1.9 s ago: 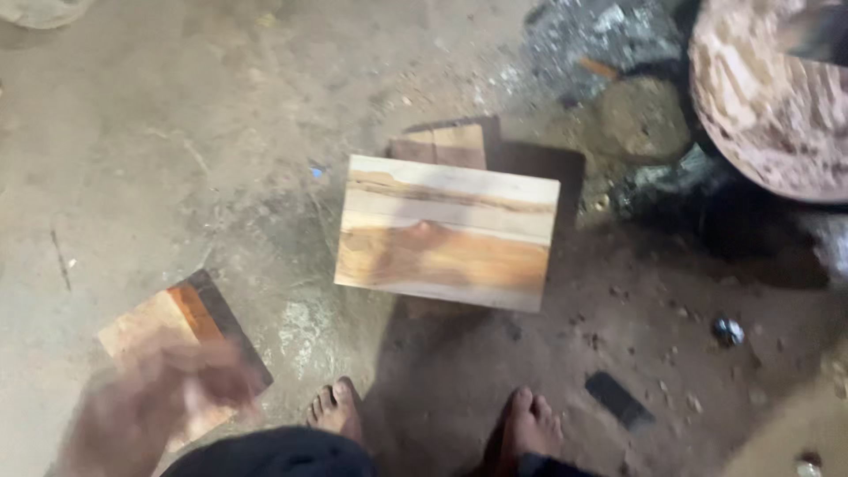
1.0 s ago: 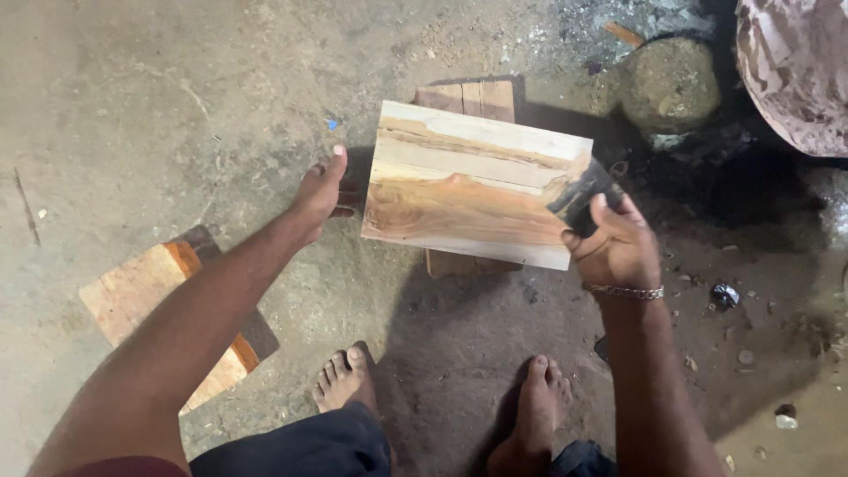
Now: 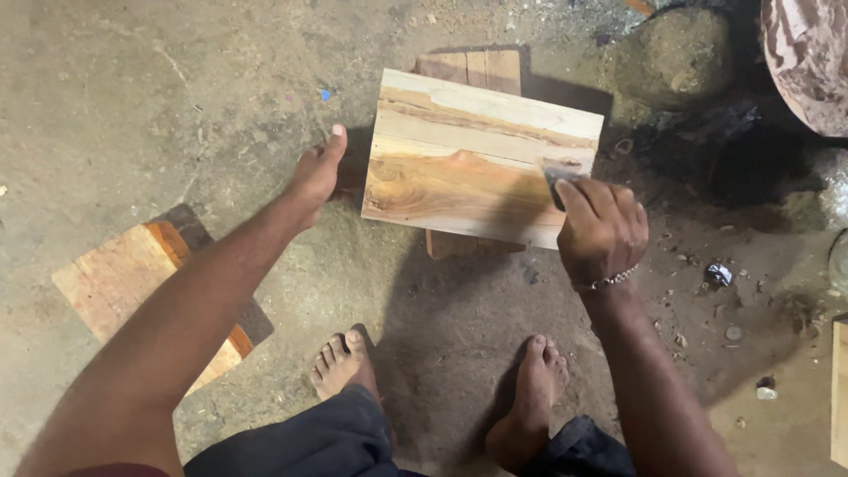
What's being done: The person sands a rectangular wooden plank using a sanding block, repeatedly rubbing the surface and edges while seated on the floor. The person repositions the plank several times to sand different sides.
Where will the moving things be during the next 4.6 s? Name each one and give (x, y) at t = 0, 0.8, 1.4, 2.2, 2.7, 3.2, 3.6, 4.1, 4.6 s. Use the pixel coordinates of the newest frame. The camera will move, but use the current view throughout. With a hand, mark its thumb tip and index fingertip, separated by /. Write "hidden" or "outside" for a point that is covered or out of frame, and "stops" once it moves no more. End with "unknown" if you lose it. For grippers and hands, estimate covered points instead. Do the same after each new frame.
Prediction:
dark metal putty scraper: (564, 187) (489, 172) (438, 186) (406, 199) (487, 166) (497, 191) (619, 162) (496, 185) (484, 164)
left hand: (339, 130)/(348, 152) (348, 154)/(377, 182) (344, 160)/(381, 190) (331, 164)/(378, 181) (336, 161)/(378, 180) (341, 160)/(378, 179) stops
right hand: (564, 187)/(559, 184) (496, 187)/(484, 166) (431, 211)/(426, 176) (406, 205)/(397, 189) (488, 187)/(476, 165) (495, 198)/(493, 187) (622, 160)/(629, 149) (511, 192)/(505, 172) (494, 185)/(487, 162)

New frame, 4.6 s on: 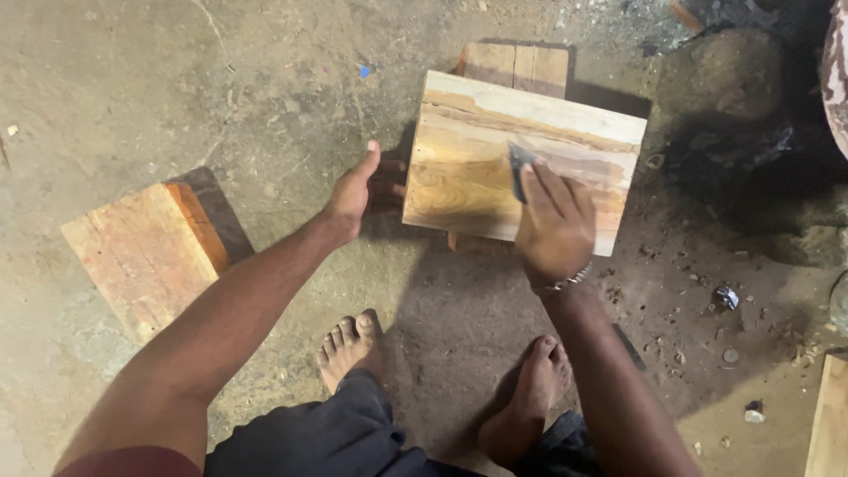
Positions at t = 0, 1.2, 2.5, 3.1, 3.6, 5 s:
dark metal putty scraper: (522, 171) (545, 165) (641, 146) (500, 214) (413, 211) (426, 243)
left hand: (370, 146)/(401, 170) (370, 145)/(399, 170) (370, 145)/(400, 170) (362, 156)/(393, 174) (403, 352)/(382, 353) (406, 345)/(389, 350)
right hand: (529, 193)/(525, 169) (551, 185)/(545, 168) (658, 172)/(652, 150) (527, 232)/(504, 212) (417, 234)/(402, 216) (424, 254)/(416, 241)

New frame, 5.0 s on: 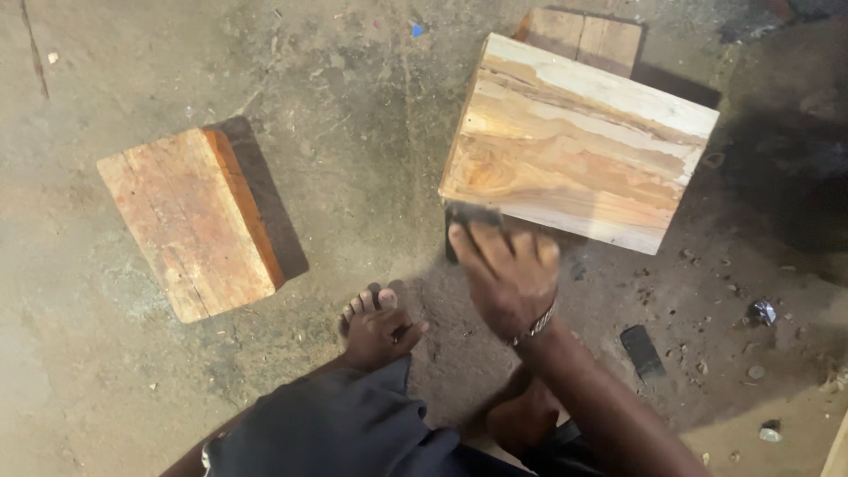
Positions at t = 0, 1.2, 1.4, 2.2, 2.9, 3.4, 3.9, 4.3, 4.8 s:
wooden box with cream panel: (578, 143) (609, 150) (603, 151) (603, 151) (606, 147) (602, 162) (587, 159) (575, 148) (644, 121)
dark metal putty scraper: (469, 228) (673, 276) (660, 256) (608, 230) (682, 245) outside outside outside outside
left hand: (423, 330)/(405, 332) (450, 95)/(460, 132) (416, 102)/(423, 134) (340, 172)/(348, 193) (438, 115)/(443, 138) (481, 98)/(484, 128) (495, 80)/(490, 93) (481, 64)/(478, 93) (545, 48)/(540, 63)
right hand: (465, 239)/(460, 224) (688, 291)/(680, 281) (677, 277)/(659, 259) (606, 262)/(598, 244) (693, 273)/(685, 262) outside outside outside outside

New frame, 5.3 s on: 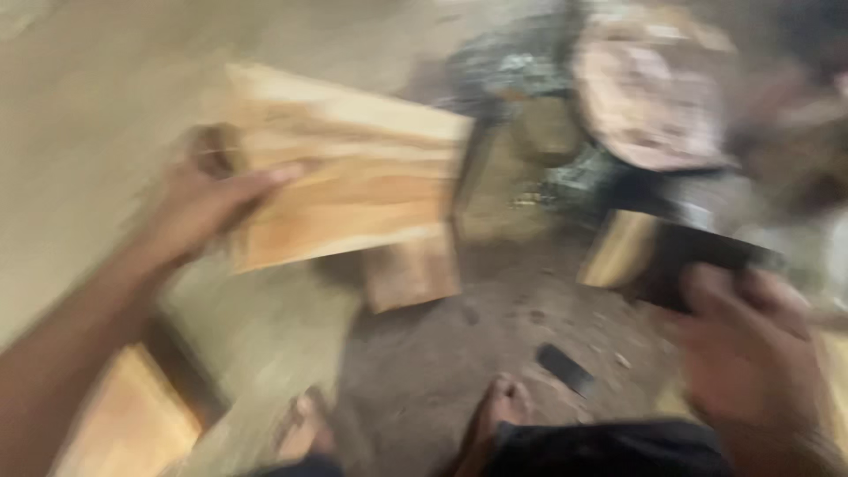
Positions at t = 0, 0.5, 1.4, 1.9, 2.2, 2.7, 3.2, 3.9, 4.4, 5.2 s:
wooden box with cream panel: (342, 168) (145, 126) hidden hidden hidden hidden (113, 230) stops
pale wooden box with narrow sides: hidden hidden hidden hidden hidden hidden outside (369, 211) (360, 224) (367, 224)
dark metal putty scraper: (669, 262) (645, 272) (654, 267) (577, 235) (593, 250) (606, 261) outside (488, 154) (423, 152) (443, 155)
left hand: (293, 178)/(249, 148) (333, 411)/(315, 403) (368, 201)/(349, 178) outside outside outside (715, 305)/(642, 109) (361, 311)/(302, 266) (360, 344)/(284, 283) (360, 329)/(287, 293)
right hand: (669, 273)/(657, 257) (682, 278)/(665, 262) (683, 275)/(661, 256) (591, 243)/(585, 237) (606, 258)/(602, 251) (615, 275)/(615, 267) outside (494, 164)/(492, 146) (436, 176)/(428, 148) (460, 168)/(452, 153)

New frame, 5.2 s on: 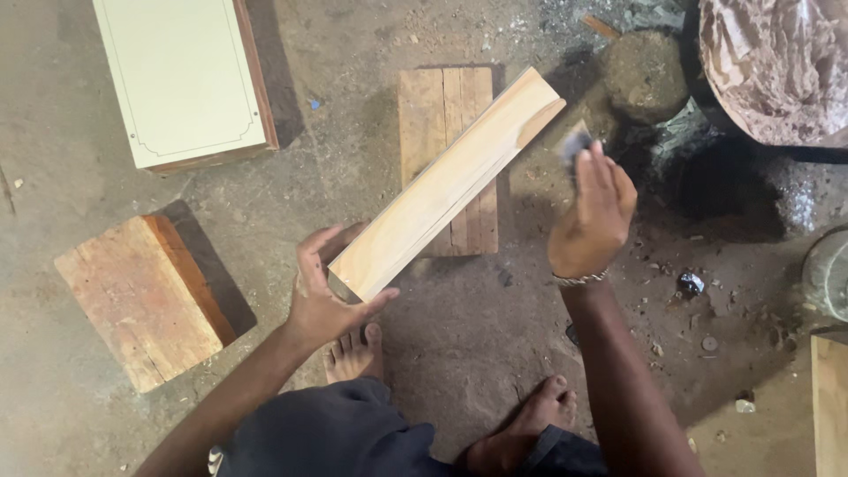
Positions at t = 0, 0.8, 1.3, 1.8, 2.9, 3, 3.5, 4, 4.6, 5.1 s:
pale wooden box with narrow sides: (448, 186) (438, 192) (436, 189) (438, 189) (438, 180) (439, 183) (457, 160) (462, 159) (464, 156) (470, 159)
dark metal putty scraper: (574, 147) (597, 67) (572, 74) (541, 115) (506, 164) (492, 165) (488, 209) (485, 253) (457, 293) (462, 309)
left hand: (392, 292)/(334, 226) (426, 288)/(391, 239) (433, 291)/(394, 241) (431, 288)/(393, 242) (431, 290)/(389, 246) (431, 287)/(391, 247) (446, 284)/(407, 232) (453, 275)/(408, 221) (452, 274)/(410, 223) (451, 271)/(414, 224)
right hand: (585, 172)/(587, 152) (619, 82)/(628, 46) (599, 86)/(584, 66) (572, 116)/(541, 112) (530, 187)/(518, 172) (514, 176)/(501, 160) (520, 243)/(502, 229) (485, 254)/(488, 236) (474, 294)/(462, 279) (462, 318)/(456, 305)

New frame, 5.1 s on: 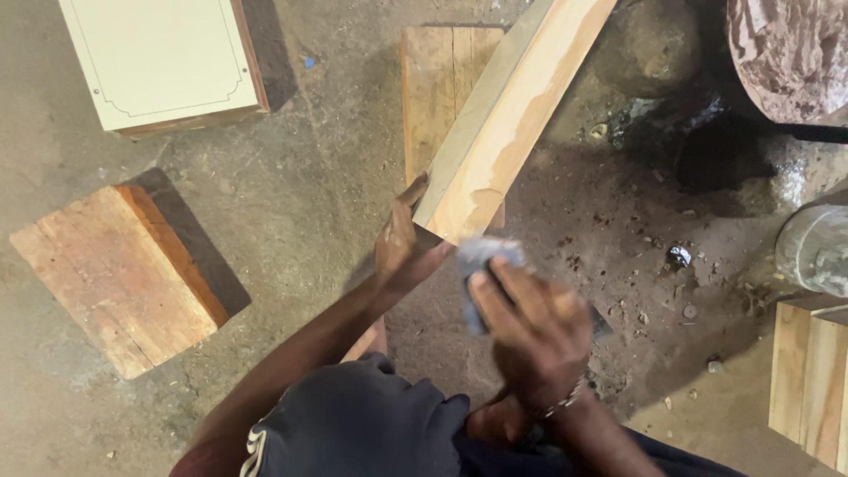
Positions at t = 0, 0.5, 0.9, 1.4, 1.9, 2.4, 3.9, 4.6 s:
pale wooden box with narrow sides: (518, 106) (520, 102) (520, 106) (512, 96) (519, 96) (489, 99) (487, 105) (487, 105)
dark metal putty scraper: (488, 276) (474, 270) (562, 216) (719, 91) (742, 57) hidden (826, 256) outside
left hand: (457, 233)/(422, 181) (453, 230)/(455, 187) (463, 231)/(423, 172) (467, 230)/(425, 169) (465, 226)/(428, 167) (457, 233)/(410, 171) (330, 270)/(312, 257) (373, 139)/(364, 132)
right hand: (487, 285)/(482, 271) (481, 275)/(472, 261) (577, 230)/(574, 213) (725, 127)/(734, 107) (721, 96)/(737, 71) (731, 65)/(728, 43) (841, 279)/(822, 254) outside

